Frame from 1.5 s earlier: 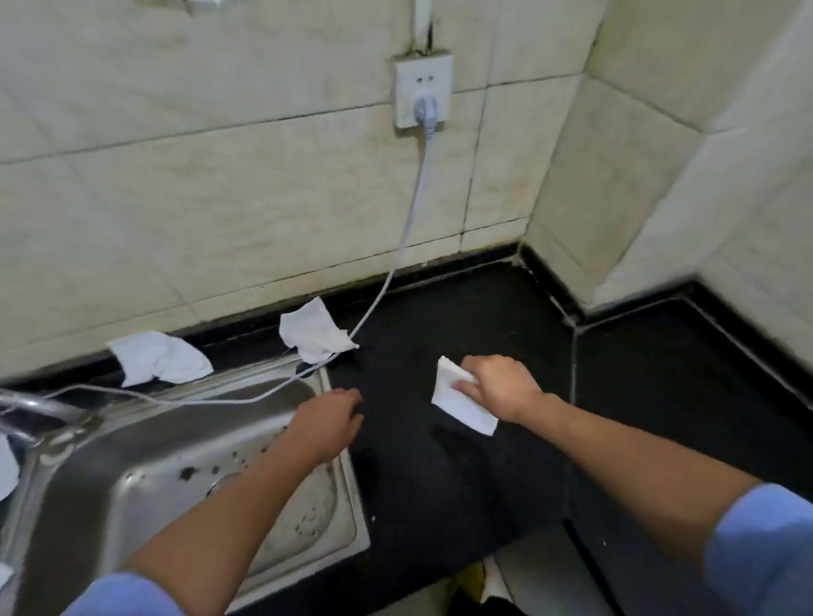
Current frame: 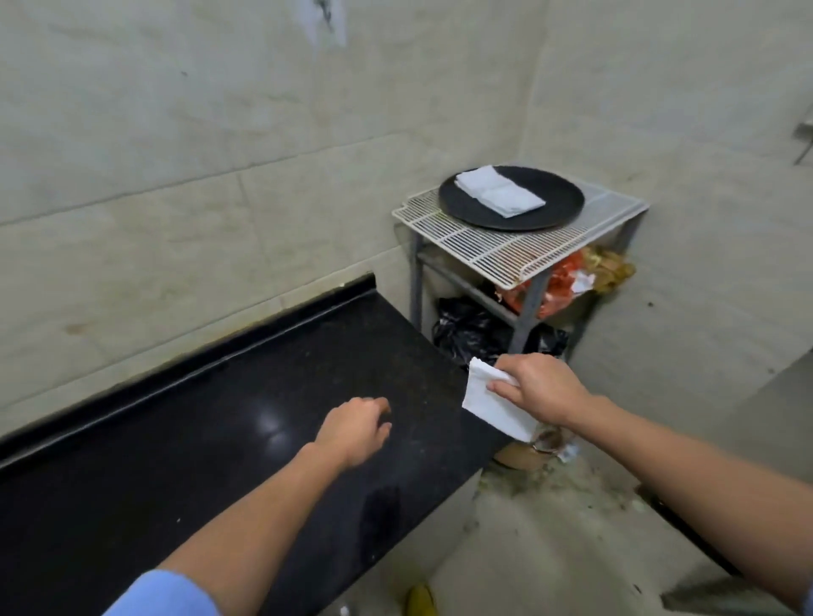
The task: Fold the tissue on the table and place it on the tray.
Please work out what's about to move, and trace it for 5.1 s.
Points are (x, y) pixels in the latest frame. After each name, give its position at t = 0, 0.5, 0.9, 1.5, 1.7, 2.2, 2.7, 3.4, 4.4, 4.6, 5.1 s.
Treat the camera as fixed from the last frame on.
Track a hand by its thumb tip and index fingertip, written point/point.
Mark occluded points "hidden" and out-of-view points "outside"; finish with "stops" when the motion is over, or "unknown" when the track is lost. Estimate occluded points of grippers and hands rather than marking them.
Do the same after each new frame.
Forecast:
white tissue: (498, 400) (547, 205) (545, 174) (518, 194) (516, 192) (525, 188) hidden hidden hidden hidden hidden
left hand: (391, 418)/(388, 408) (464, 261)/(462, 262) (485, 218)/(481, 219) (489, 216)/(481, 220) (492, 213)/(481, 222) (471, 224)/(462, 224) (293, 469)/(286, 473) outside unknown
right hand: (488, 383)/(502, 380) (565, 192)/(558, 188) (552, 156)/(544, 160) (500, 183)/(490, 178) (500, 194)/(489, 185) (491, 184)/(483, 181) (344, 363)/(336, 363) outside unknown

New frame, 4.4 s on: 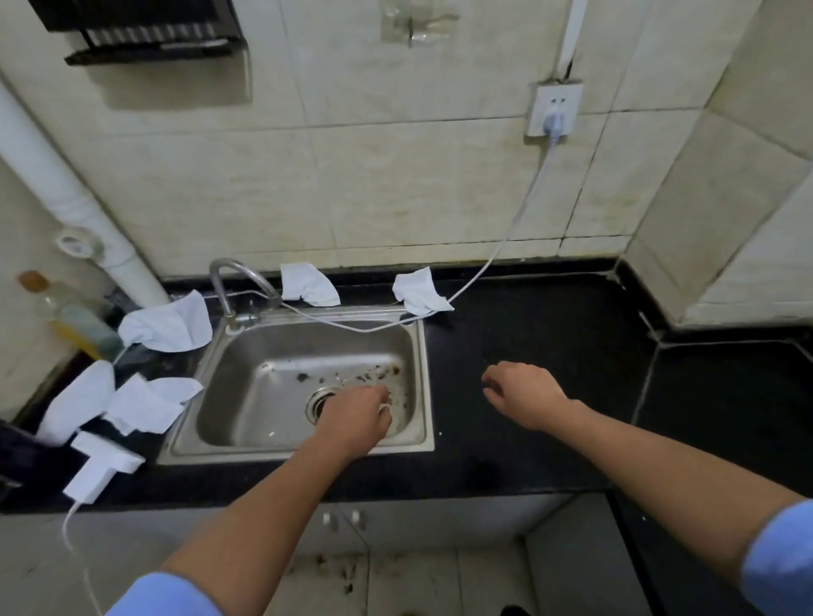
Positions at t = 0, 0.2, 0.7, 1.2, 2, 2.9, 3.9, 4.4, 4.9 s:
white tissue: (419, 292) (419, 292) (413, 288) (422, 291) (501, 383) (526, 369) (519, 398) (524, 400) (530, 395)
left hand: (388, 403)/(383, 398) (378, 384)/(376, 380) (358, 354)/(354, 358) (360, 340)/(358, 346) (457, 376)/(451, 378) (478, 348)/(476, 351) (492, 421)/(493, 417) (471, 440)/(478, 432) (482, 362)/(486, 362)
right hand: (484, 385)/(484, 379) (470, 354)/(470, 349) (422, 300)/(425, 290) (438, 274)/(434, 277) (531, 389)/(531, 392) (584, 360)/(584, 363) (579, 476)/(574, 455) (580, 446)/(581, 445) (583, 387)/(584, 384)

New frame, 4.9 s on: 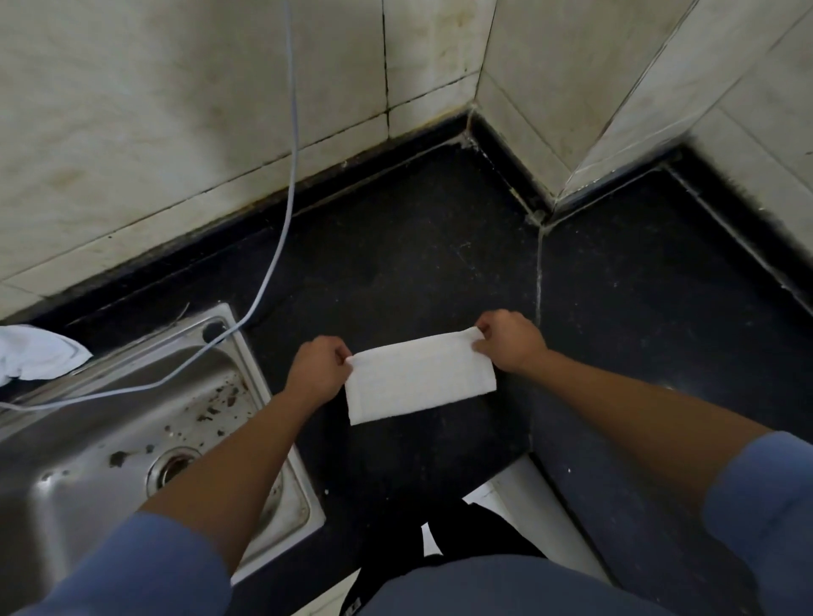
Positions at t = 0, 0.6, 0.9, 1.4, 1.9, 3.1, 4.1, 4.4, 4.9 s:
white tissue: (419, 376) (413, 375) (417, 378) (416, 380) (372, 391) (381, 388) (540, 587) outside outside
left hand: (343, 368)/(349, 367) (366, 419)/(361, 426) (359, 435)/(357, 435) (342, 422)/(344, 396) (281, 461)/(280, 439) (332, 436)/(318, 401) (359, 491)/(366, 462) outside/(580, 593) outside
right hand: (476, 343)/(476, 334) (441, 393)/(449, 391) (493, 381)/(500, 382) (469, 360)/(475, 356) (355, 395)/(362, 394) (379, 374)/(375, 331) (515, 497)/(548, 499) outside outside

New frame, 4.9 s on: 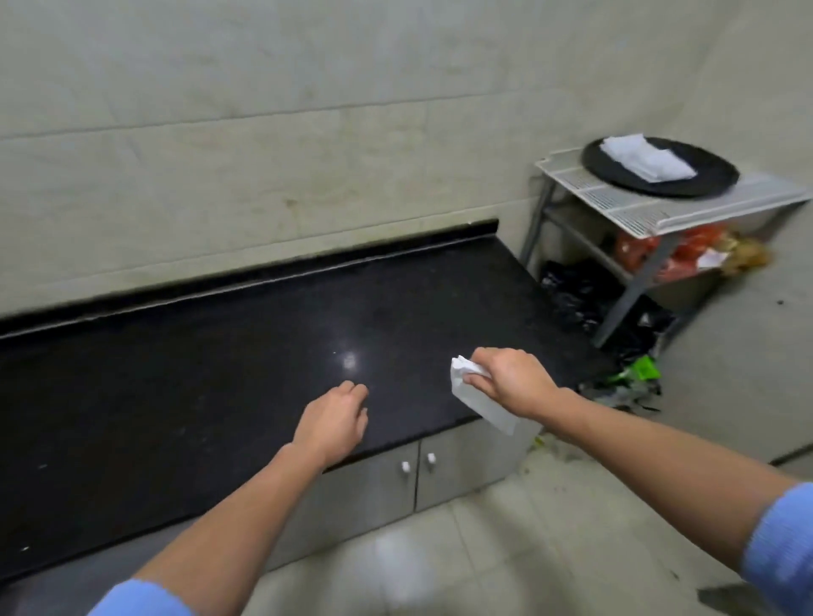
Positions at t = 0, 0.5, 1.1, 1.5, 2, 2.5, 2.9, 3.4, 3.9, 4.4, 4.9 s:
white tissue: (480, 395) (664, 316) (728, 150) (683, 123) (644, 137) (647, 137) (670, 124) hidden hidden hidden hidden
left hand: (365, 406)/(363, 396) (553, 303)/(552, 296) (620, 196)/(620, 194) (629, 166)/(623, 166) (629, 170)/(616, 175) (629, 169)/(615, 173) (572, 200)/(560, 202) (434, 393)/(423, 398) outside outside unknown
right hand: (464, 375)/(480, 369) (652, 294)/(666, 298) (735, 128)/(734, 128) (676, 115)/(674, 116) (624, 137)/(618, 135) (619, 145)/(612, 133) (594, 138)/(583, 138) (461, 300)/(449, 301) (232, 474)/(219, 476) outside outside

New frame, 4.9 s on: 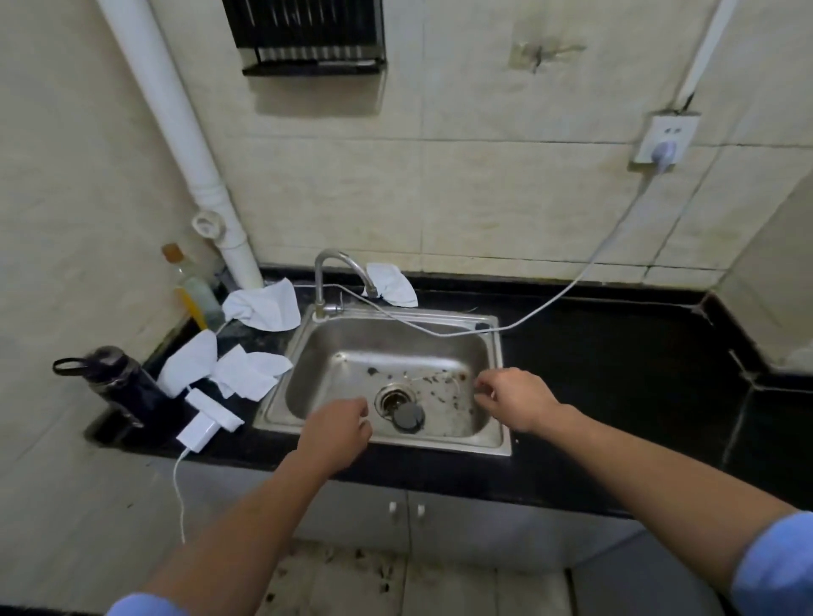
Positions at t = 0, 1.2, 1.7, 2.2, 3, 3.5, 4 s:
white tissue: (391, 283) (387, 284) (493, 300) (581, 413) (619, 428) (602, 434) (601, 412)
left hand: (369, 414)/(366, 408) (342, 359)/(339, 361) (404, 359)/(402, 362) (502, 403)/(499, 399) (557, 438)/(554, 439) (543, 407)/(542, 404) (580, 414)/(581, 419)
right hand: (478, 392)/(478, 387) (403, 283)/(406, 290) (505, 291)/(511, 296) (609, 447)/(605, 443) (695, 445)/(690, 449) (626, 407)/(622, 407) (647, 427)/(642, 424)

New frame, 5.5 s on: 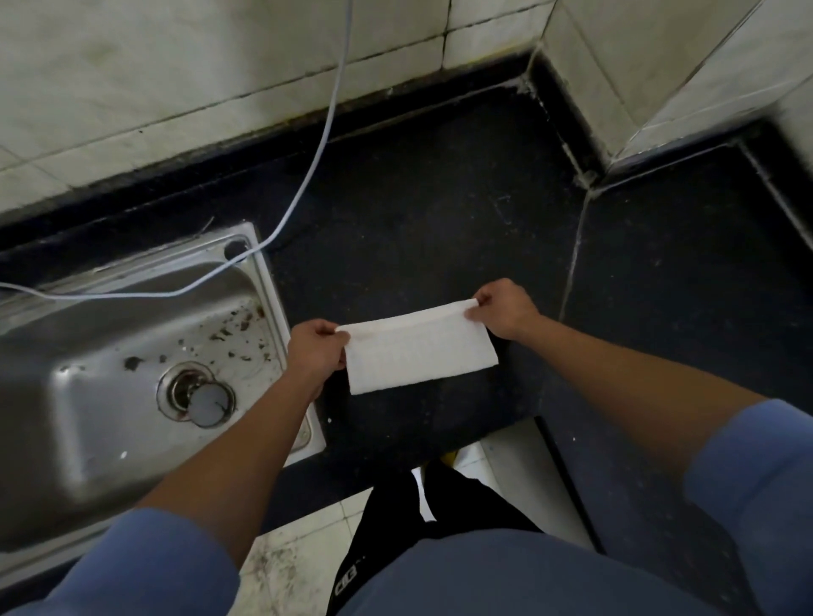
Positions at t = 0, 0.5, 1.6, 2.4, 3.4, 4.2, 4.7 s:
white tissue: (418, 347) (413, 344) (389, 355) (387, 356) (394, 370) outside outside
left hand: (343, 336)/(343, 334) (374, 373)/(371, 376) (299, 396)/(295, 377) (369, 373)/(363, 335) (282, 424)/(276, 396) (446, 526)/(453, 494) outside
right hand: (469, 313)/(475, 316) (450, 353)/(452, 352) (398, 331)/(401, 327) (412, 362)/(412, 328) (385, 358)/(378, 327) outside outside

